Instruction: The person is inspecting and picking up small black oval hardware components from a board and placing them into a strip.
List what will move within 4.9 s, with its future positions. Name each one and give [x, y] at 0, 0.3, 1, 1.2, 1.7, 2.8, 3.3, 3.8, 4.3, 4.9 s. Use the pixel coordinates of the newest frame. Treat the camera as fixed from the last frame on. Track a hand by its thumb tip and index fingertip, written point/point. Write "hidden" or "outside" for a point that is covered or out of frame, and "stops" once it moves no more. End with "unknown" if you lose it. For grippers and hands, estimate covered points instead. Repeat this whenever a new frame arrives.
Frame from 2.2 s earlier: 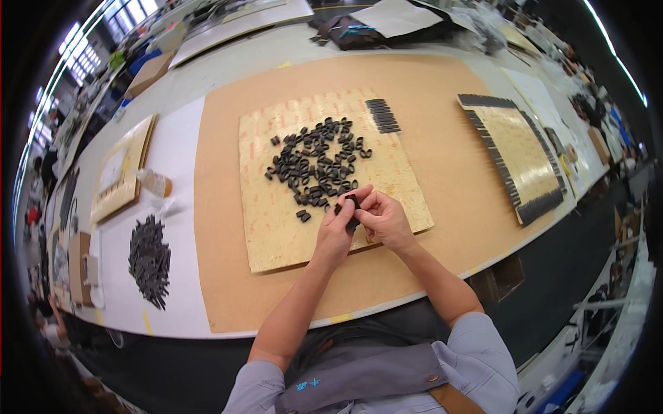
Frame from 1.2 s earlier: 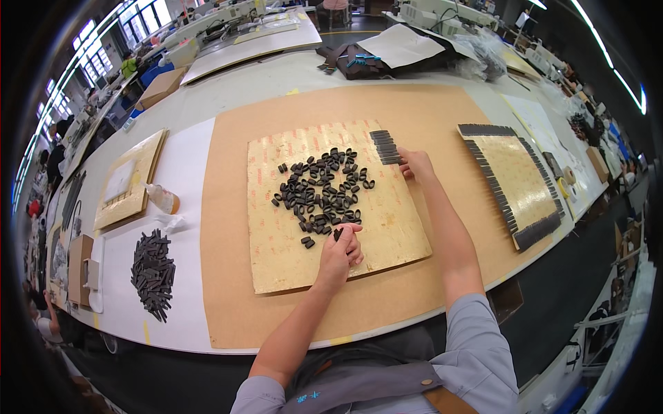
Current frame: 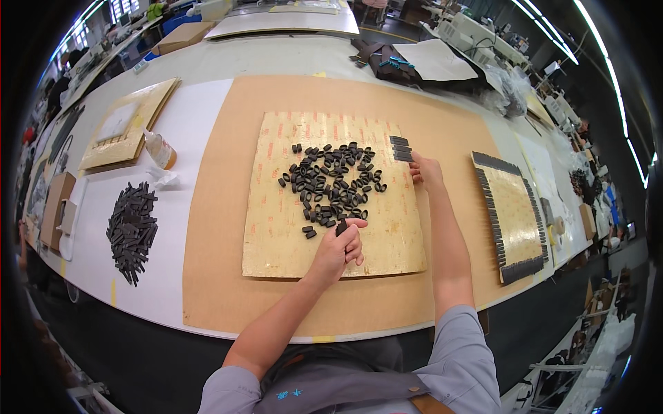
bunch of black strips: [342, 229] [342, 230] [342, 236] [343, 235] [335, 230] [338, 233] [344, 235] [288, 310] [318, 299] [291, 300]
square yellow board: [334, 191] [334, 191] [334, 191] [334, 191] [334, 191] [334, 191] [334, 191] [333, 188] [307, 215] [307, 215]
left hand: [353, 225]/[362, 226] [353, 225]/[362, 229] [347, 222]/[354, 230] [352, 226]/[361, 226] [344, 215]/[356, 219] [350, 224]/[357, 225] [337, 214]/[358, 223] [297, 301]/[303, 303] [326, 296]/[333, 297] [310, 298]/[318, 297]
right hand: [411, 152]/[409, 158] [405, 152]/[405, 155] [402, 164]/[403, 166] [411, 148]/[410, 154] [418, 152]/[418, 155] [406, 140]/[405, 144] [361, 238]/[362, 235] [411, 232]/[417, 222] [423, 221]/[427, 214] [348, 303]/[349, 302]

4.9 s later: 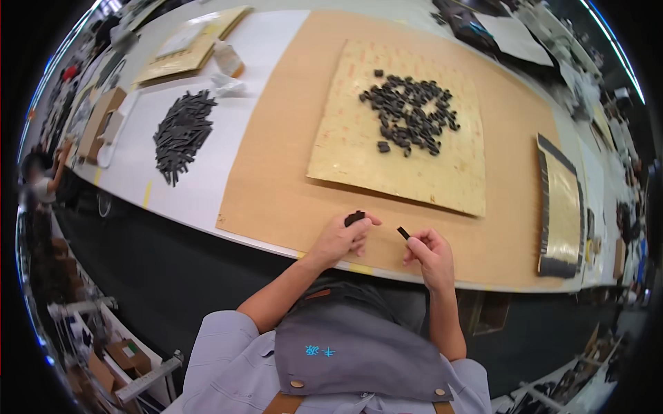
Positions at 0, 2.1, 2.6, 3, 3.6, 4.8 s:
bunch of black strips: [354, 218] [389, 219] [385, 231] [375, 229] [400, 231] [387, 230]
single black strip: [404, 234] [411, 233] [407, 244] [395, 242] [416, 245] [403, 246]
left hand: [375, 221]/[382, 224] [406, 228]/[402, 235] [400, 237]/[394, 237] [393, 239]/[388, 243] [408, 243]/[401, 245] [398, 241]/[393, 246]
right hand: [412, 239]/[411, 238] [415, 224]/[415, 224] [407, 239]/[406, 239] [401, 237]/[400, 238] [417, 242]/[415, 242] [411, 245]/[411, 244]

